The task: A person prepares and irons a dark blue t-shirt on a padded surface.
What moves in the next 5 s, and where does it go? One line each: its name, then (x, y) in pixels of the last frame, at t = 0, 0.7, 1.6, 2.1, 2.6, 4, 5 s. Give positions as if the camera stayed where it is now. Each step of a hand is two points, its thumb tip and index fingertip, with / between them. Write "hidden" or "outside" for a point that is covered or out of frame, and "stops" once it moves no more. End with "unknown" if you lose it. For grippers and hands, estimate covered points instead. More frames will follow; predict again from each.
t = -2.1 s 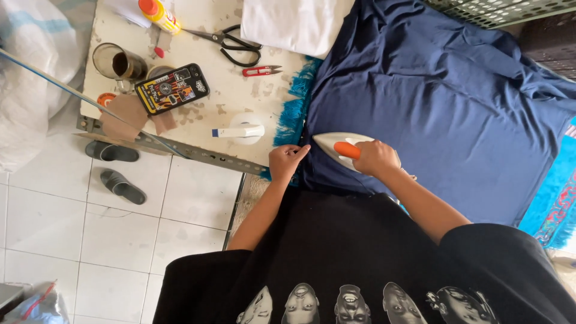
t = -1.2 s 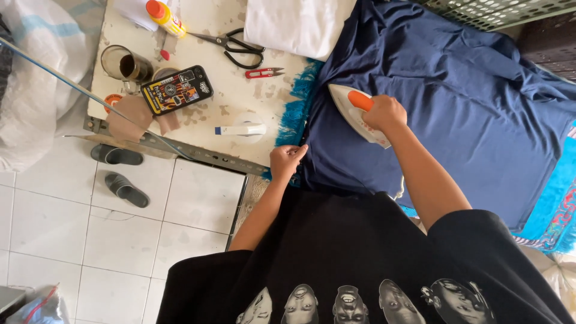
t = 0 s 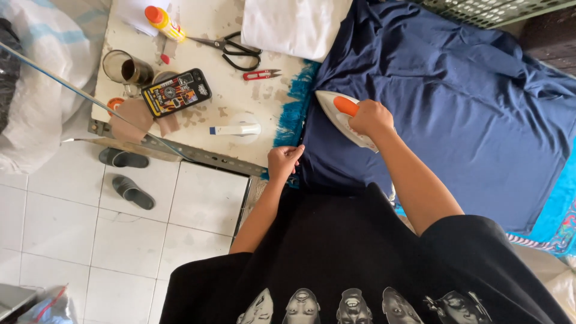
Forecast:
white and orange iron: (349, 117) (350, 131) (352, 155) (352, 147) (352, 113) (421, 165) outside
dark blue t-shirt: (434, 115) (442, 117) (447, 120) (446, 121) (445, 121) (450, 128) (450, 128)
left hand: (303, 148)/(299, 150) (303, 149)/(298, 150) (303, 147)/(297, 149) (302, 148)/(297, 150) (303, 148)/(298, 150) (330, 169)/(311, 159) (368, 203)/(362, 180)
right hand: (354, 121)/(356, 115) (352, 135)/(359, 129) (356, 162)/(356, 157) (356, 153)/(357, 148) (355, 117)/(358, 115) (425, 169)/(426, 162) (575, 233)/outside

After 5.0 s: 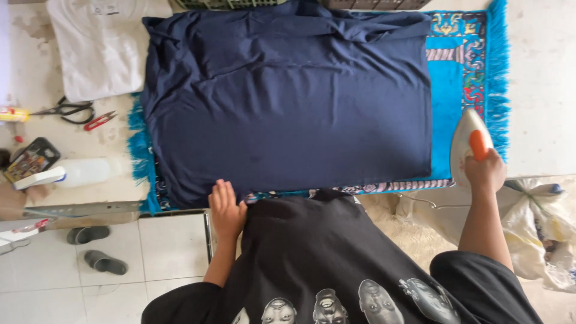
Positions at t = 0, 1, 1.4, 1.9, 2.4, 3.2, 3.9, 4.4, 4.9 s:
white and orange iron: (473, 147) (491, 166) stops
dark blue t-shirt: (292, 103) (292, 103) (294, 111) (298, 110) (295, 86) (298, 79) (296, 81) (294, 82) (291, 77)
left hand: (243, 201)/(227, 182) (206, 199)/(207, 213) (202, 198)/(179, 212) (168, 202)/(171, 201) (143, 160)/(153, 155) (157, 99)/(159, 99) (157, 125)/(145, 119) (158, 138)/(152, 143) (189, 105)/(183, 80)
right hand: (471, 159)/(479, 158) (456, 176)/(470, 190) (417, 174)/(433, 177) (432, 170)/(441, 165) (443, 139)/(440, 133) (429, 99)/(425, 91) (403, 106)/(418, 87) (394, 115)/(411, 98) (400, 100)/(396, 76)

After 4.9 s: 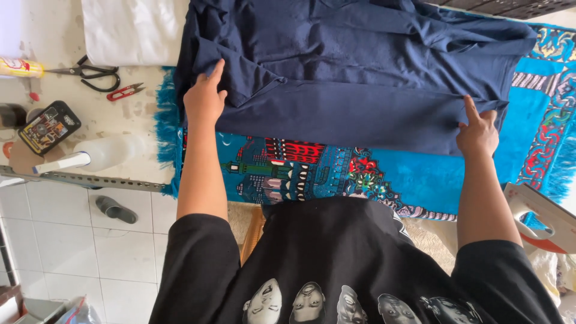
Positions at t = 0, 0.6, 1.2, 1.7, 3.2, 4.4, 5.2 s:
dark blue t-shirt: (347, 76) (350, 72) (347, 65) (346, 68) (346, 122) (333, 112) (332, 115)
left hand: (223, 90)/(221, 60) (202, 32)/(210, 32) (234, 19)/outside (191, 121)/(195, 125) (191, 177)/(184, 175) (197, 175)/(193, 172) (192, 170)/(183, 170)
right hand: (463, 125)/(468, 96) (484, 105)/(478, 103) (481, 95)/(492, 87) (475, 148)/(478, 152) (452, 214)/(459, 218) (287, 73)/(291, 68) (323, 123)/(328, 106)

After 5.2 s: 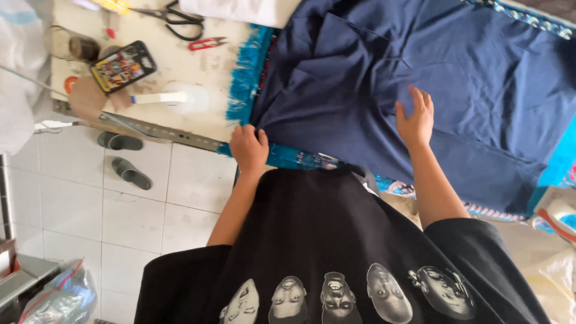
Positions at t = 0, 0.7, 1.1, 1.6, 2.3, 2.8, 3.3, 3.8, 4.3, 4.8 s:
dark blue t-shirt: (409, 97) (409, 96) (420, 83) (421, 89) (421, 92) (423, 97) (423, 97) (423, 97) (411, 97) (423, 96)
left hand: (262, 132)/(253, 131) (368, 113)/(371, 106) (373, 85)/(379, 74) (280, 130)/(263, 122) (256, 113)/(254, 113) (372, 169)/(378, 147) (289, 138)/(286, 120) (282, 137)/(268, 124) (259, 115)/(247, 126) (259, 112)/(260, 115)
right hand: (400, 104)/(413, 87) (494, 160)/(499, 151) (537, 140)/(546, 134) (499, 181)/(523, 176) (497, 180)/(518, 176) (391, 179)/(409, 157) (439, 188)/(456, 171) (483, 195)/(503, 196) (517, 192)/(509, 195) (530, 192)/(521, 193)

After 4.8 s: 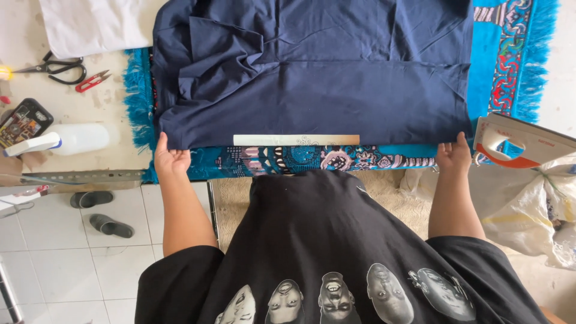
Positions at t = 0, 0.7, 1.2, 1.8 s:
left hand: (159, 130)/(168, 133) (148, 141)/(140, 141) (197, 142)/(183, 129) (188, 145)/(172, 134)
right hand: (464, 130)/(458, 133) (460, 139)/(476, 143) (390, 145)/(412, 127) (403, 145)/(422, 132)

